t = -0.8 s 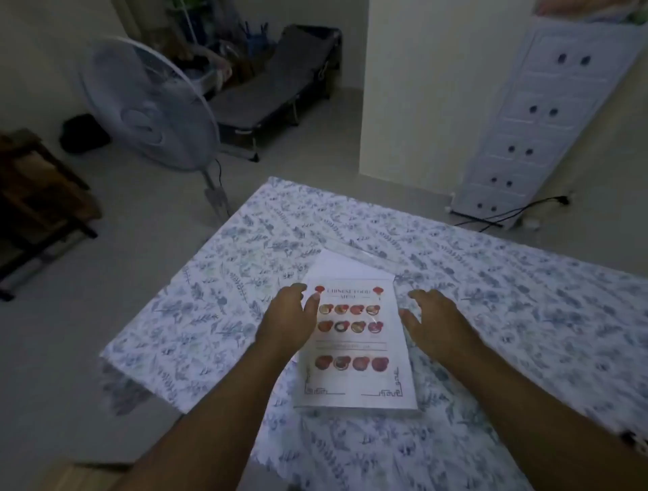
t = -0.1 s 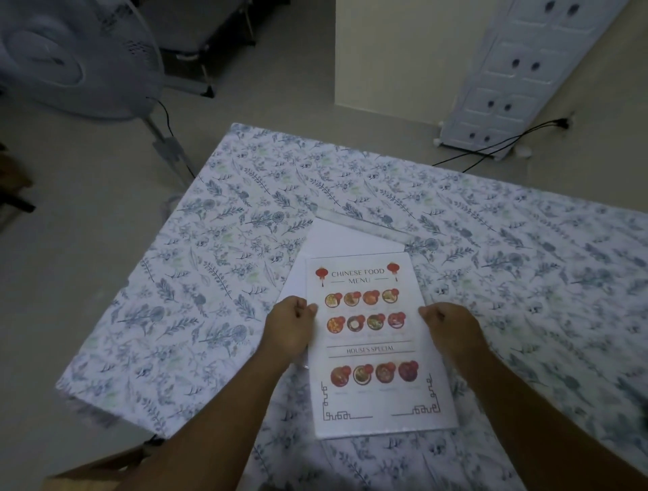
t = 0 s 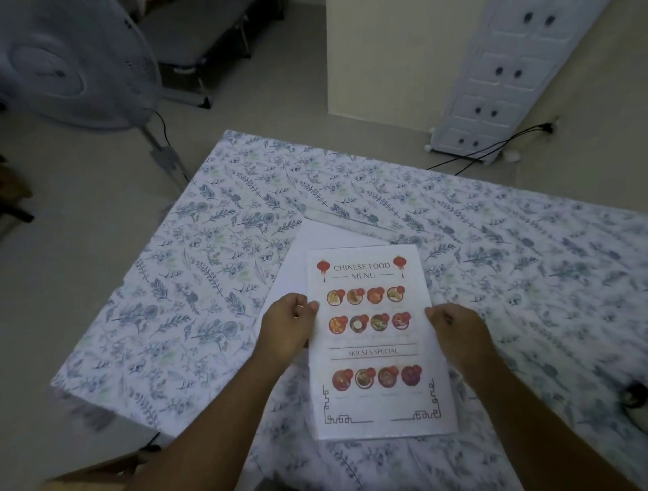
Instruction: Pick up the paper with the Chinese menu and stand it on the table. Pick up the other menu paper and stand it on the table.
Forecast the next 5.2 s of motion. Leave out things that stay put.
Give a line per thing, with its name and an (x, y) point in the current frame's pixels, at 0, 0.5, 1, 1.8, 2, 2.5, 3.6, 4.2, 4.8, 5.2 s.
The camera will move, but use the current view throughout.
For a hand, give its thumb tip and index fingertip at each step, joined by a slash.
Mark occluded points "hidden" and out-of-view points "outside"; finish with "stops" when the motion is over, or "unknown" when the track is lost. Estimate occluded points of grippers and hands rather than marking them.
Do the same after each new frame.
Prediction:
Chinese food menu in clear stand: (375, 338) (519, 318) (520, 329) stops
Thai food menu in clear stand: (319, 243) (319, 243) (319, 243) (319, 243) (319, 243) (319, 243) (314, 258) (301, 257) (300, 263) (300, 263)
left hand: (313, 302)/(310, 315) (438, 279)/(446, 281) (447, 300)/(456, 292) (406, 343)/(396, 309) (352, 338)/(337, 300) (278, 306)/(264, 277) (239, 251)/(244, 256) (239, 232)/(249, 235) (249, 296)/(243, 266) (392, 404)/(368, 343)
right hand: (430, 307)/(426, 324) (615, 335)/(607, 336) (609, 355)/(598, 363) (522, 404)/(528, 360) (408, 379)/(416, 333) (344, 323)/(382, 304) (373, 276)/(376, 271) (363, 271)/(362, 275) (361, 335)/(379, 300) (457, 430)/(482, 372)

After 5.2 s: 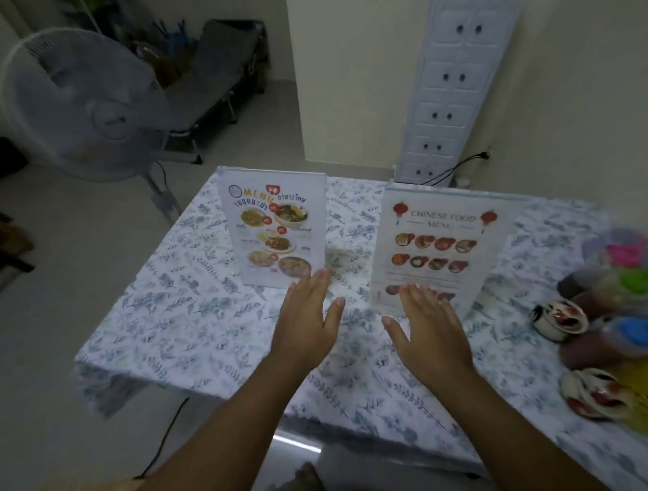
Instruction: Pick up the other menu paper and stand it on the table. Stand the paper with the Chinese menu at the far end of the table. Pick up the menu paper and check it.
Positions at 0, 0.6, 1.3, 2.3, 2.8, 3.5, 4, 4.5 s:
Chinese food menu in clear stand: (433, 257) (430, 260) (554, 159) (562, 170) (562, 170) hidden hidden hidden
Thai food menu in clear stand: (276, 231) (276, 231) (276, 231) (276, 231) (276, 231) (267, 220) (233, 140) (231, 143)
left hand: (339, 296)/(324, 267) (381, 237)/(387, 244) (513, 143)/(523, 144) (498, 188)/(479, 173) (333, 254)/(318, 225) (215, 202)/(220, 214) (195, 131)/(204, 138) (195, 131)/(203, 144)
right hand: (387, 314)/(405, 282) (489, 257)/(482, 262) (618, 151)/(609, 161) (563, 192)/(569, 183) (374, 256)/(390, 229) (304, 216)/(308, 225) (264, 145)/(266, 153) (261, 145)/(268, 143)

